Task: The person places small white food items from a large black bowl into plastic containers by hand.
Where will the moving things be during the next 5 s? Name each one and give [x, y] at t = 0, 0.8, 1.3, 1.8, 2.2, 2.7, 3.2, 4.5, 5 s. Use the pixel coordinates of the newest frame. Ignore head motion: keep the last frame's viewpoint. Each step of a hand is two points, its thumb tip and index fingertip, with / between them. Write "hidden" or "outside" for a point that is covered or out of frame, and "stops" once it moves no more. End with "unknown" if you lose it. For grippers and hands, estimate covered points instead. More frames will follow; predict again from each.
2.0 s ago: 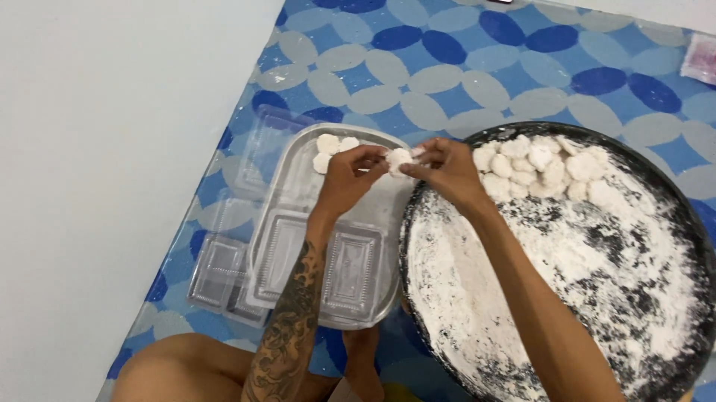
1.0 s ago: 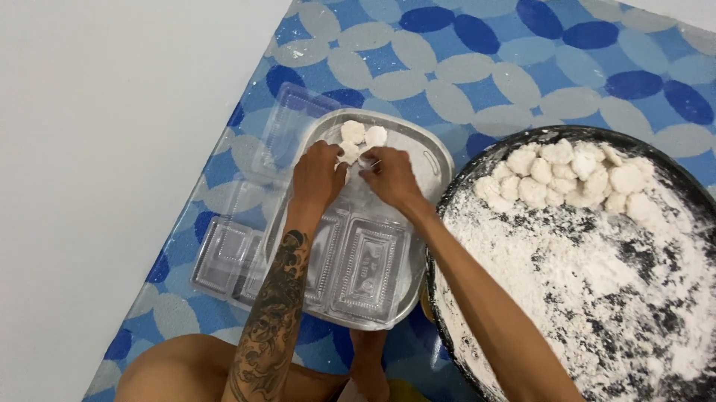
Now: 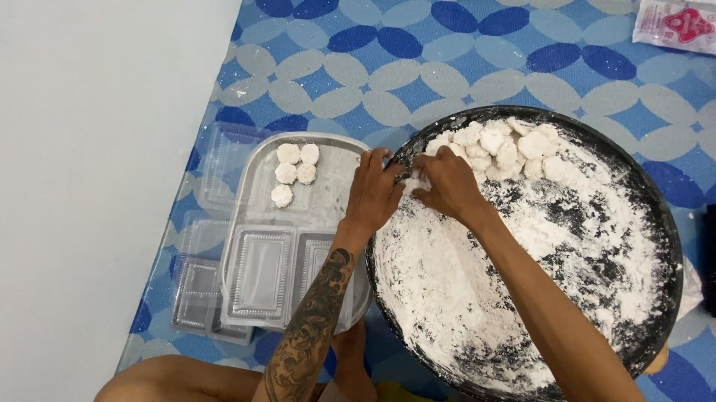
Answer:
white floured dough piece: [414, 184] [322, 168] [307, 190] [300, 192] stops
clear plastic clamshell container: hidden hidden hidden hidden hidden hidden [202, 269] [297, 164] [311, 180]
left hand: [401, 182]/[402, 171] [306, 170]/[305, 163] [292, 188]/[290, 184] [282, 196]/[274, 182] [243, 259]/[229, 252] [243, 264]/[229, 258] [209, 257]/[187, 253] [237, 169]/[242, 175] [264, 166]/[264, 167]
right hand: [418, 195]/[418, 172] [325, 172]/[325, 158] [311, 188]/[307, 180] [308, 201]/[303, 189] [328, 229]/[324, 217] [341, 239]/[337, 229] [343, 238]/[336, 231] [359, 156]/[366, 152] [353, 174]/[360, 153]

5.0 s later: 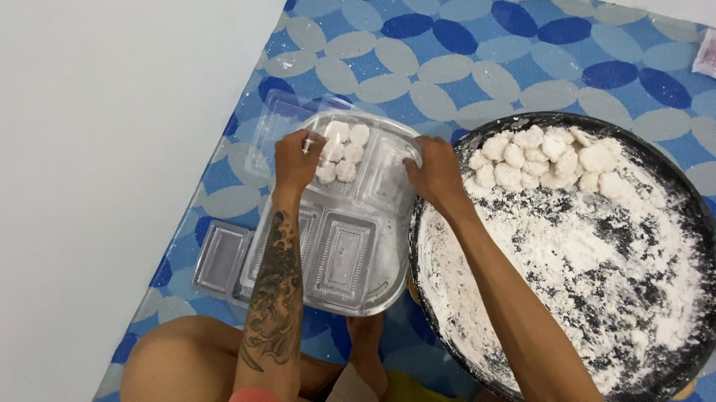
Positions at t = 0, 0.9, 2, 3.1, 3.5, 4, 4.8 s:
white floured dough piece: hidden hidden [481, 154] [389, 152] stops
white floured dough piece: hidden hidden [544, 147] [405, 158] stops
white floured dough piece: hidden hidden hidden hidden hidden [518, 181] [443, 154]
left hand: [319, 140]/[319, 141] [390, 161]/[387, 149] [486, 155]/[485, 138] [382, 153]/[384, 143] [461, 155]/[463, 143] [487, 183]/[486, 169] [408, 142]/[407, 127]
right hand: [407, 162]/[417, 142] [515, 168]/[518, 152] [534, 140]/[542, 137] [412, 154]/[415, 143] [499, 156]/[500, 145] [517, 192]/[516, 170] [448, 158]/[451, 141]

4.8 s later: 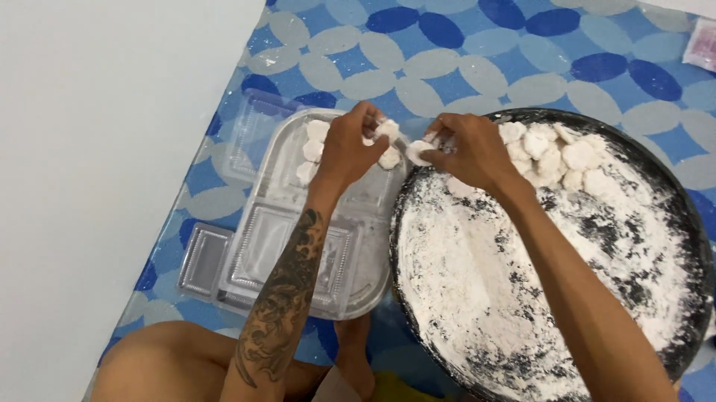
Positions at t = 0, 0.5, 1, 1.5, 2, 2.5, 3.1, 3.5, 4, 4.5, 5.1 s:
white floured dough piece: [387, 132] [364, 171] stops
white floured dough piece: [420, 152] [384, 172] stops
white floured dough piece: hidden hidden hidden [462, 158] [461, 167] [439, 154] [358, 178] [357, 185] stops
white floured dough piece: [461, 185] [461, 185] [461, 185] [461, 185] [461, 185] [461, 185] [461, 185] [461, 185] [462, 187] [464, 182] [480, 191]
left hand: [384, 140]/[382, 124] [359, 176]/[359, 158] [358, 170]/[361, 158] [439, 170]/[439, 163] [444, 174]/[447, 155] [433, 151]/[433, 142] [351, 183]/[352, 174] [344, 184]/[342, 180] [428, 171]/[434, 163] [456, 189]/[453, 163] [472, 190]/[480, 165]
right hand: [426, 156]/[429, 138] [390, 175]/[391, 158] [389, 171]/[388, 156] [467, 166]/[474, 151] [468, 176]/[472, 157] [448, 159]/[453, 140] [369, 184]/[365, 173] [371, 184]/[367, 176] [463, 192]/[474, 178] [461, 193]/[478, 180] [493, 217]/[504, 180]

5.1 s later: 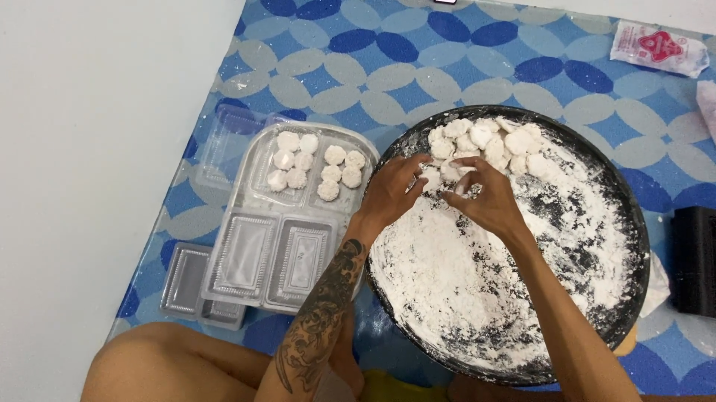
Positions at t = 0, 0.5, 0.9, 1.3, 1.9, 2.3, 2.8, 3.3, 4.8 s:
white floured dough piece: [432, 178] [444, 171] [442, 184] [438, 183] [393, 171] [344, 194] [342, 197] stops
left hand: [424, 177]/[428, 155] [427, 180]/[436, 166] [433, 180]/[430, 178] [427, 178]/[424, 178] [380, 170]/[378, 170] [299, 175]/[295, 165] [300, 182]/[297, 174] [273, 188]/[270, 177] [323, 286]/[314, 284]
right hand: [445, 199]/[451, 166] [460, 167]/[456, 182] [450, 189]/[450, 177] [444, 203]/[461, 164] [398, 173]/[400, 158] [351, 190]/[348, 186] [350, 190]/[348, 182] [402, 174]/[400, 164] [435, 237]/[443, 224]

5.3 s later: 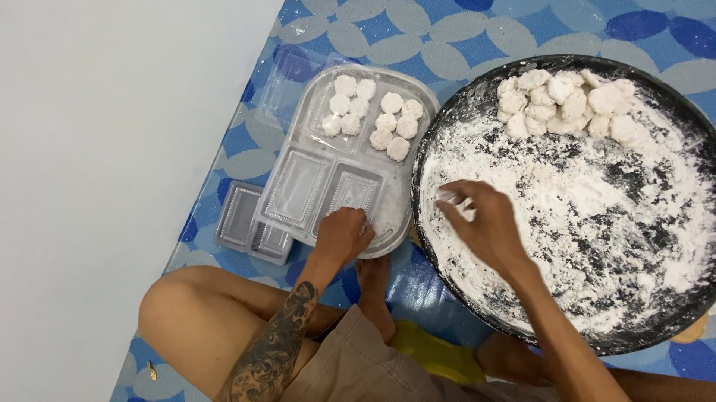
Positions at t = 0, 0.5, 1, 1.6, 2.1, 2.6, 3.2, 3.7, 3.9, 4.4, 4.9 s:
clear plastic clamshell container: [324, 195] [329, 190] [289, 187] [265, 182] [284, 178] stops
stack of clear plastic containers: [324, 198] [330, 194] [328, 205] [395, 202] [529, 161] [473, 176] [446, 173] [444, 172] [447, 170] [440, 169] [447, 175]
left hand: [367, 228]/[360, 230] [350, 218]/[347, 224] [296, 202]/[292, 204] [276, 199]/[268, 198] [323, 215]/[323, 212] [340, 187]/[331, 176] [475, 243]/[471, 219] [473, 230]/[483, 210] [474, 234]/[480, 215] [453, 220]/[465, 199] [435, 211]/[442, 190]
right hand: [442, 206]/[441, 191] [367, 231]/[387, 211] [360, 228]/[370, 230] [439, 226]/[437, 225] [590, 218]/[588, 218] [526, 226]/[526, 224] [478, 214]/[478, 222] [490, 219]/[482, 219] [481, 223]/[479, 219] [466, 221]/[466, 216] [464, 228]/[481, 211]

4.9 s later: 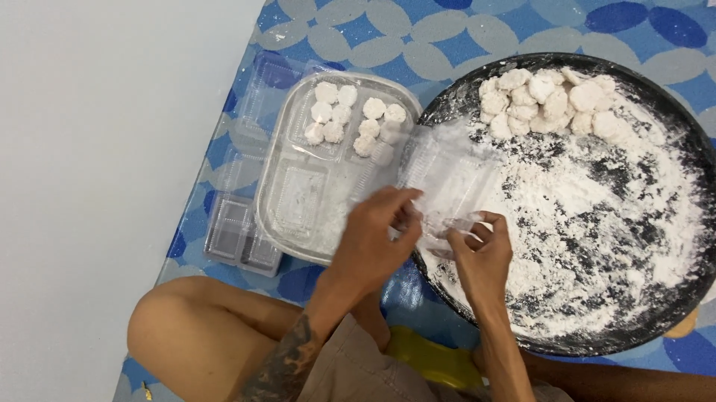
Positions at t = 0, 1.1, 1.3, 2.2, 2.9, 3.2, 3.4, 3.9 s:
stack of clear plastic containers: [431, 181] [427, 176] [426, 178] [423, 172] [426, 173] [359, 166] [265, 196] [190, 267]
clear plastic clamshell container: hidden hidden hidden hidden [407, 139] [235, 72] [114, 87] outside
left hand: [418, 222]/[424, 200] [438, 236]/[438, 210] [438, 235]/[442, 217] [444, 245]/[454, 214] [381, 199]/[380, 164] [207, 118]/[178, 78] [88, 121]/[43, 89] outside
right hand: [451, 235]/[467, 217] [456, 228]/[473, 200] [445, 232]/[473, 197] [448, 242]/[479, 199] [439, 219]/[471, 183] [387, 208]/[406, 176] [292, 221]/[303, 183] [208, 278]/[205, 260]

